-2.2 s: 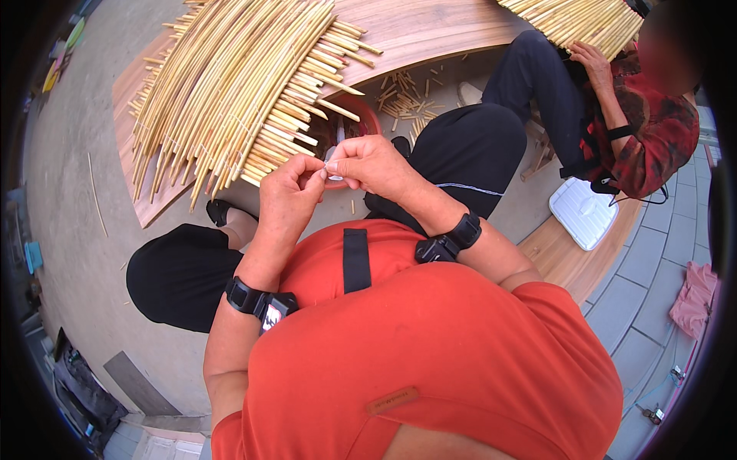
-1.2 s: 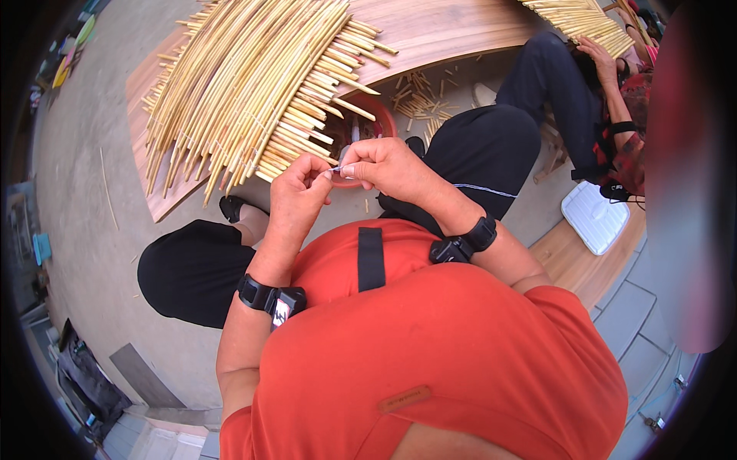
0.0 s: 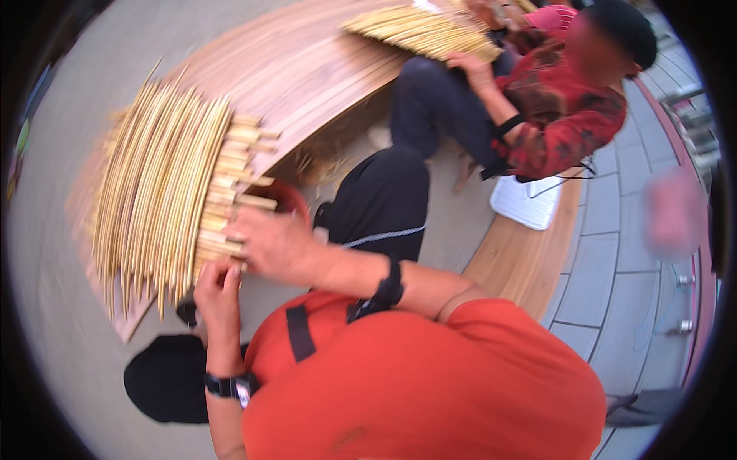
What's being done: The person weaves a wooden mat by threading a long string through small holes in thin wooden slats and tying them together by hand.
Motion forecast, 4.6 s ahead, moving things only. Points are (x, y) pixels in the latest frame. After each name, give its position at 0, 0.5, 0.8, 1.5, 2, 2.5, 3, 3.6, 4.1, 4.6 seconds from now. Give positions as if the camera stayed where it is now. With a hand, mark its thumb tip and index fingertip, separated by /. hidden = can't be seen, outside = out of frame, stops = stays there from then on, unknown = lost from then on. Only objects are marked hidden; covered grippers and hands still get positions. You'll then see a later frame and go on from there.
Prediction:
thin white string: (244, 263) (237, 270) (239, 268) (244, 265) (247, 257) (289, 250) (283, 262) (276, 250) (258, 242) (245, 274)
left hand: (234, 268)/(233, 269) (235, 270)/(232, 272) (235, 269)/(233, 270) (241, 266)/(239, 266) (216, 256)/(220, 256) (210, 257)/(213, 256) (211, 265)/(214, 264) (264, 282)/(263, 282) (237, 271)/(238, 275) (236, 270)/(237, 273)
right hand: (252, 254)/(237, 231) (236, 270)/(241, 267) (241, 268)/(248, 270) (245, 266)/(255, 269) (253, 213)/(247, 243) (292, 202)/(301, 204) (329, 245)/(327, 239) (265, 219)/(266, 226) (273, 222)/(274, 226) (245, 271)/(245, 275)

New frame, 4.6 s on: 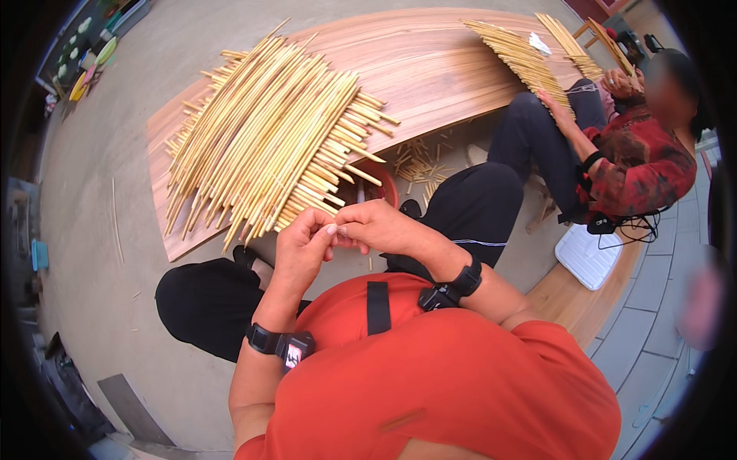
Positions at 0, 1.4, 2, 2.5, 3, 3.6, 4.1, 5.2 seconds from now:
thin white string: (340, 232) (396, 234) (322, 223) (333, 223) (326, 224) (324, 221) (328, 218) (320, 211)
left hand: (333, 225)/(333, 229) (311, 218)/(314, 221) (311, 216)/(316, 224) (322, 222)/(324, 228) (323, 219)/(323, 221) (315, 218)/(318, 216) (323, 222)/(318, 213) (311, 211)/(313, 212)
right hand: (341, 229)/(337, 234) (453, 380)/(419, 381) (316, 225)/(314, 217) (337, 219)/(343, 222) (328, 222)/(323, 218) (326, 214)/(332, 217) (325, 212)/(329, 219) (329, 219)/(310, 204)

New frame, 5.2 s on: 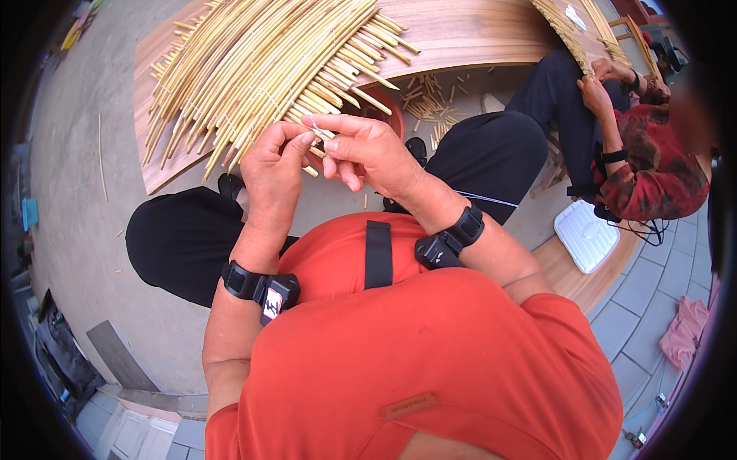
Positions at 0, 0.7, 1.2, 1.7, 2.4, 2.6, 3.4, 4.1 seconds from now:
thin white string: (319, 133) (319, 140) (339, 161) (336, 148) (334, 144) (355, 161) (330, 136) (300, 99)
left hand: (308, 134)/(310, 135) (298, 129)/(301, 138) (336, 165)/(333, 174) (331, 148)/(332, 156) (329, 142)/(332, 150) (325, 144)/(328, 143) (314, 130)/(319, 137) (287, 110)/(287, 110)
right hand: (330, 145)/(308, 125) (333, 140)/(336, 133) (342, 137)/(342, 132) (345, 143)/(344, 140) (340, 139)/(342, 141) (353, 122)/(352, 128) (334, 132)/(336, 136) (310, 95)/(310, 102)

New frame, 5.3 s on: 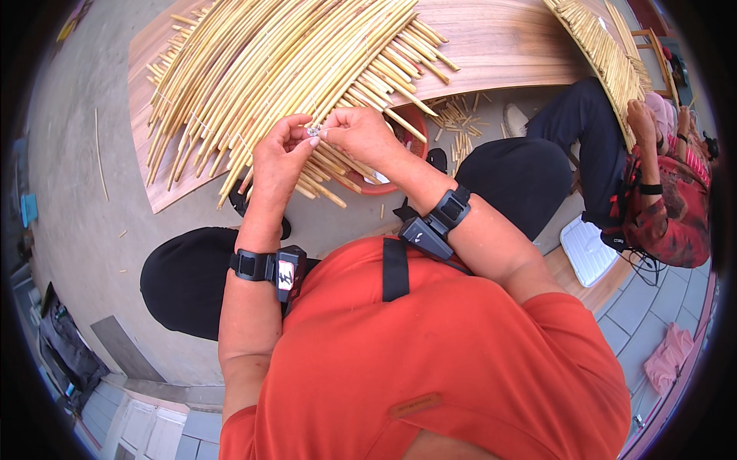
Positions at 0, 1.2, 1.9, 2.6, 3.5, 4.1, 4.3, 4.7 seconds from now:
thin white string: (316, 133) (321, 145) (322, 175) (328, 171) (329, 175) (333, 181) (333, 182) (315, 185)
left hand: (315, 138)/(311, 124) (287, 127)/(289, 129) (294, 153)/(300, 151) (320, 156)/(325, 161) (317, 155)/(325, 158) (309, 151)/(313, 157) (308, 154)/(311, 160) (288, 153)/(299, 153)
right hand: (322, 132)/(327, 139) (338, 152)/(345, 163) (334, 173)/(337, 171) (317, 142)/(323, 149) (318, 137)/(327, 148) (314, 132)/(323, 137) (313, 132)/(324, 136) (339, 191)/(346, 182)

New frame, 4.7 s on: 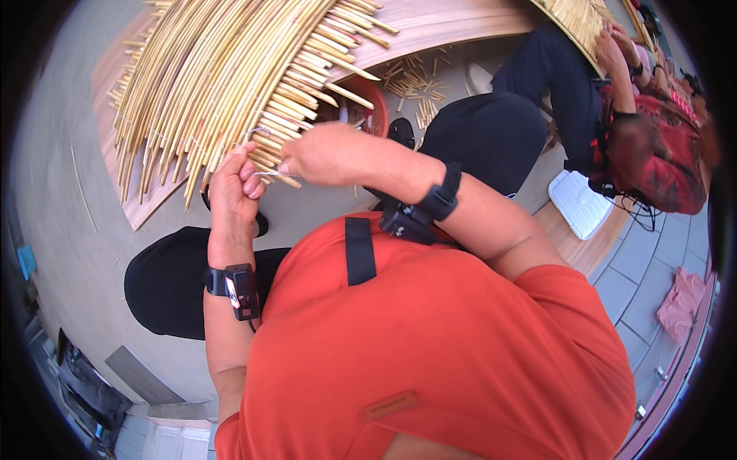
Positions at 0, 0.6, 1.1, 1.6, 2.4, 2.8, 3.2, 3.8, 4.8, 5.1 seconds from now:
thin white string: (268, 172) (286, 199) (290, 234) (280, 228) (306, 61) (362, 181) (401, 206) (448, 213) (472, 172) (323, 142)
mat of thin wooden slats: (230, 75) (230, 75) (230, 75) (230, 75) outside (225, 52) stops
left hand: (239, 148)/(250, 145) (244, 167)/(247, 168) (259, 215)/(262, 217) (231, 209)/(235, 212) unknown
right hand: (289, 173)/(298, 164) (376, 233)/(370, 217) (377, 256)/(375, 243) (368, 270)/(362, 249) (487, 186)/(477, 180) (626, 195)/(627, 194) (632, 251)/(636, 256) (648, 235)/(650, 241) (680, 224)/(679, 233) (656, 186)/(656, 198)

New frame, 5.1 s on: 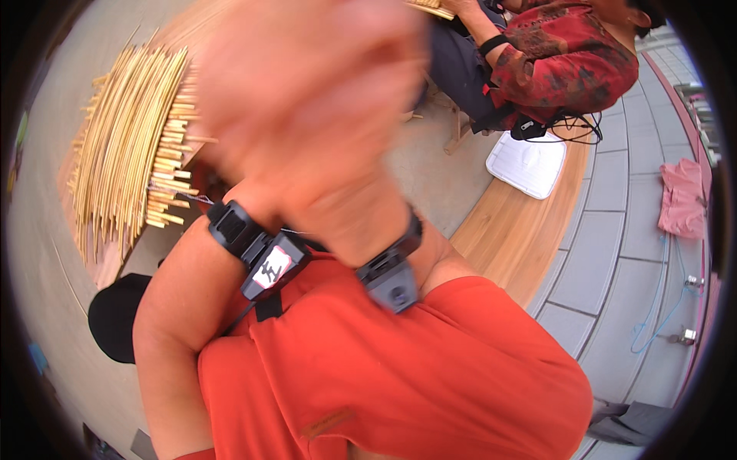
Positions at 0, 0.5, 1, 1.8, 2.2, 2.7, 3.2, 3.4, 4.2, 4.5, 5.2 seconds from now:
thin white string: (199, 199) (303, 220) (297, 205) (297, 205) (297, 205) (297, 205) (233, 188) (237, 213) (203, 202) (203, 181) (196, 162)
left hand: (370, 108)/(372, 124) (296, 184)/(313, 170) (191, 242)/(194, 230) (152, 254)/(154, 244) (173, 249)/(175, 237) (200, 246)/(199, 236) (192, 245)/(195, 236) (182, 242)/(187, 236) (153, 194)/(154, 191) (149, 195)/(148, 196) (146, 207)/(136, 207)
right hand: (340, 19)/(315, 26) (343, 90)/(311, 88) (429, 89)/(423, 81) (283, 106)/(293, 88) (291, 99)/(298, 82) (325, 88)/(324, 77) (215, 189)/(218, 158) (221, 234)/(231, 230) (172, 201)/(175, 210) (186, 175)/(186, 186) (200, 141)/(197, 154)

